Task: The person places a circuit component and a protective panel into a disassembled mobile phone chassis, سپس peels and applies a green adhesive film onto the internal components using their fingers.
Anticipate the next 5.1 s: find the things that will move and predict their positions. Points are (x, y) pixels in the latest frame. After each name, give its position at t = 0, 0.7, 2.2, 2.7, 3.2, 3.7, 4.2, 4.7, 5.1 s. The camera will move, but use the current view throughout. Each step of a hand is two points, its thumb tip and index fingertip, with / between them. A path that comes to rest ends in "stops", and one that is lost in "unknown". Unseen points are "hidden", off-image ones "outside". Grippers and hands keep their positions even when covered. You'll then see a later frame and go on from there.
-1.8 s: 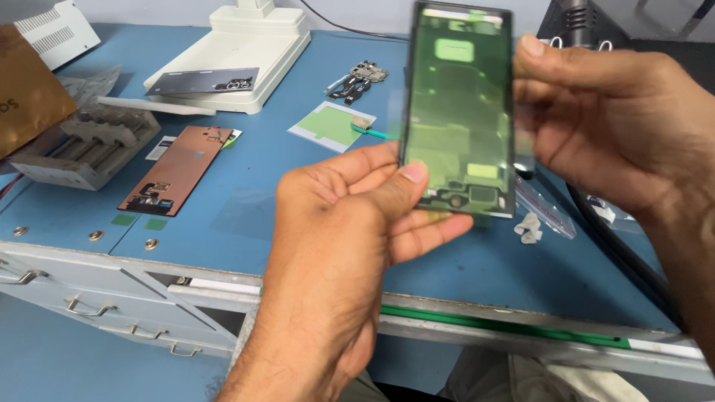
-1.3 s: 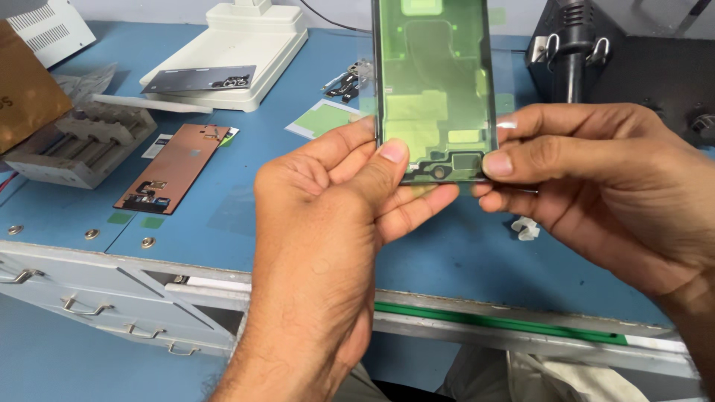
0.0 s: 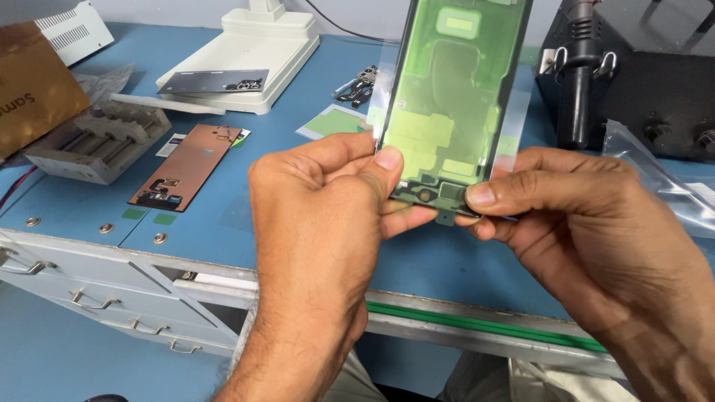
phone chassis: (450, 100) (440, 110) (447, 140) (443, 117) (440, 119) (437, 125) (430, 129) (430, 133) (433, 126)
green adhesive film: (450, 100) (440, 110) (455, 122) (450, 98) (448, 108) (445, 114) (440, 118) (438, 118) (443, 109)
left hand: (386, 149)/(394, 136) (379, 162)/(384, 149) (402, 170)/(386, 142) (395, 163)/(393, 146) (413, 146)/(393, 150) (405, 155)/(393, 159) (390, 157)/(388, 164) (393, 159)/(396, 172) (399, 161)/(395, 170)
right hand: (487, 181)/(481, 190) (526, 135)/(500, 129) (518, 92)/(506, 80) (519, 151)/(489, 158) (496, 179)/(486, 170) (484, 192)/(478, 180) (476, 190)/(467, 186) (478, 185)/(480, 185) (483, 172)/(494, 185)

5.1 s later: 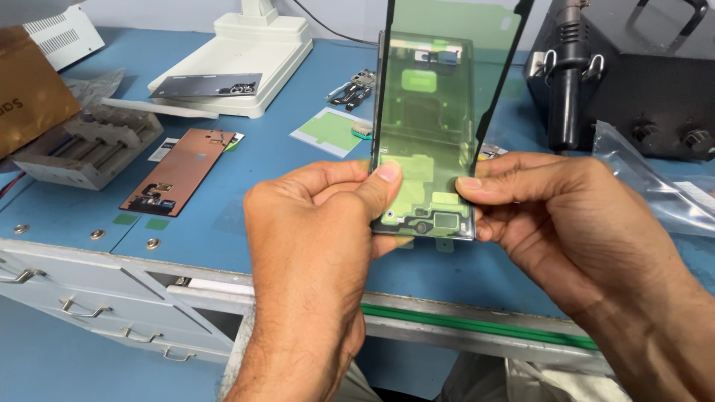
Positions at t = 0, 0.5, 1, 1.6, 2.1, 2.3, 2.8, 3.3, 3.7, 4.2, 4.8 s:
phone chassis: (425, 132) (425, 134) (427, 135) (427, 134) (426, 135) (425, 136) (427, 144) (435, 146) (435, 147) (432, 149) (434, 156)
green adhesive film: (433, 115) (436, 116) (438, 119) (441, 121) (439, 123) (437, 123) (438, 131) (445, 136) (446, 136) (442, 147) (442, 151)
left hand: (391, 166)/(388, 175) (392, 166)/(392, 175) (394, 169)/(393, 178) (409, 162)/(381, 162) (401, 160)/(383, 165) (399, 162)/(381, 167) (403, 166)/(382, 175) (413, 169)/(396, 180) (415, 154)/(392, 158) (405, 163)/(387, 168) (408, 167)/(391, 173)
right hand: (474, 177)/(485, 189) (478, 167)/(481, 184) (486, 164)/(482, 181) (489, 163)/(486, 181) (487, 167)/(487, 186) (489, 166)/(486, 190) (482, 166)/(485, 189) (495, 157)/(488, 176) (494, 161)/(496, 181) (493, 171)/(501, 192) (493, 164)/(491, 187)

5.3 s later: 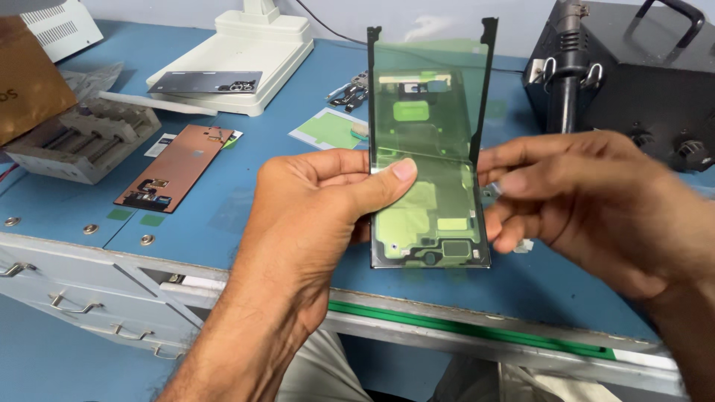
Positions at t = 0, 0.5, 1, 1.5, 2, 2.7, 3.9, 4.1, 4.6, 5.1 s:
phone chassis: (425, 163) (428, 160) (431, 161) (411, 147) (420, 144) (420, 138) (419, 142) (417, 144) (413, 146) (413, 148)
green adhesive film: (427, 154) (428, 147) (430, 148) (411, 130) (423, 128) (422, 123) (423, 134) (422, 136) (418, 141) (416, 146)
left hand: (409, 169)/(407, 173) (411, 163)/(409, 171) (412, 163)/(410, 171) (400, 151)/(395, 163) (412, 147)/(402, 154) (420, 172)/(409, 142) (394, 129)/(393, 136) (390, 130)/(390, 144) (382, 128)/(387, 150) (380, 131)/(382, 159)
right hand: (522, 168)/(483, 173) (508, 109)/(488, 129) (497, 102)/(476, 108) (517, 157)/(453, 186) (496, 178)/(460, 176) (500, 169)/(465, 166) (479, 162)/(462, 167) (477, 165)/(461, 171) (471, 171)/(456, 178) (466, 169)/(454, 180)

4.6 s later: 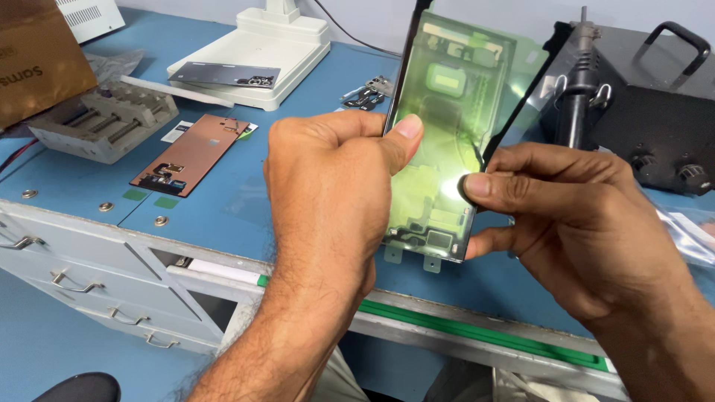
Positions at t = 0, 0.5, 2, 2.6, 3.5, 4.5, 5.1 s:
phone chassis: (438, 142) (438, 144) (435, 159) (433, 149) (444, 149) (443, 157) (455, 158)
green adhesive film: (444, 137) (441, 142) (436, 153) (434, 141) (450, 143) (448, 155) (458, 155)
left hand: (413, 121)/(414, 143) (410, 123)/(409, 151) (411, 143)/(421, 152) (408, 134)/(416, 140) (435, 124)/(431, 134) (422, 133)/(412, 134) (434, 144)/(436, 155)
right hand: (491, 172)/(475, 178) (487, 169)/(473, 180) (489, 156)/(468, 184) (507, 167)/(477, 162) (494, 151)/(486, 167) (492, 153)/(489, 176) (509, 137)/(495, 160)

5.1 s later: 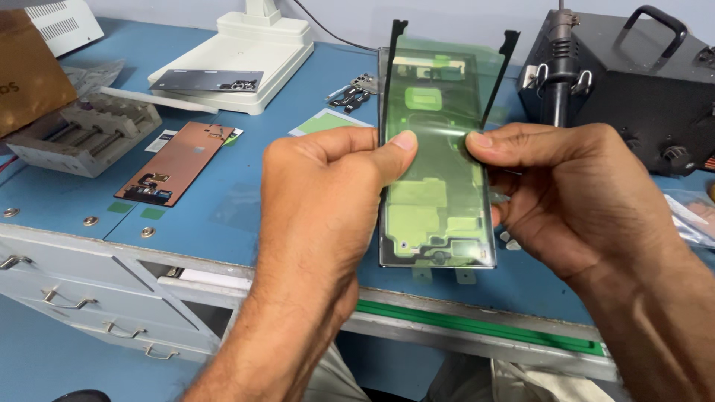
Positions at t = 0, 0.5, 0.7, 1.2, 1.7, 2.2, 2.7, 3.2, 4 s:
phone chassis: (433, 154) (435, 155) (435, 158) (435, 170) (441, 176) (443, 186) (431, 196) (422, 195) (425, 206)
green adhesive film: (437, 151) (439, 153) (439, 158) (438, 170) (442, 176) (444, 186) (433, 196) (423, 197) (426, 207)
left hand: (410, 141)/(414, 152) (415, 124)/(409, 136) (413, 131)/(408, 139) (416, 140)/(408, 153) (417, 153)/(418, 164) (417, 145)/(409, 154) (410, 155)/(408, 163) (403, 157)/(401, 161) (411, 161)/(411, 170)
right hand: (486, 130)/(475, 153) (492, 134)/(477, 152) (491, 140)/(485, 159) (485, 145)/(527, 169) (491, 139)/(506, 163) (491, 146)/(491, 163) (478, 159)/(481, 171) (463, 164)/(479, 187) (469, 158)/(480, 177)

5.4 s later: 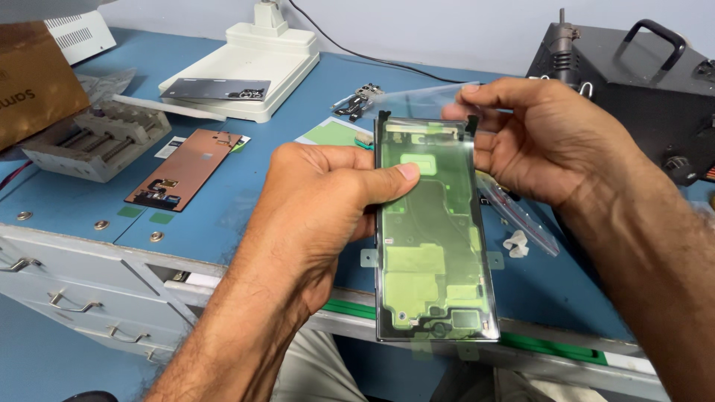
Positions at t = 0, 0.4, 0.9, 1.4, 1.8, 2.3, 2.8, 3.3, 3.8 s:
phone chassis: (432, 223) (431, 220) (433, 202) (433, 187) (435, 184) (436, 181) (438, 180) (444, 189) (450, 208)
green adhesive film: (432, 223) (432, 220) (434, 202) (433, 189) (435, 185) (436, 182) (438, 181) (444, 190) (450, 209)
left hand: (410, 172)/(414, 181) (412, 169)/(413, 181) (417, 151)/(418, 154) (414, 134)/(419, 134) (415, 130)/(420, 132) (423, 132)/(423, 129) (424, 132)/(422, 125) (430, 135)/(427, 140) (405, 105)/(423, 150)
right hand: (474, 91)/(469, 96) (485, 71)/(469, 80) (504, 68)/(487, 78) (498, 83)/(473, 102) (503, 69)/(479, 84) (515, 67)/(513, 68) (528, 51)/(537, 64) (525, 54)/(543, 63) (510, 75)/(512, 88)

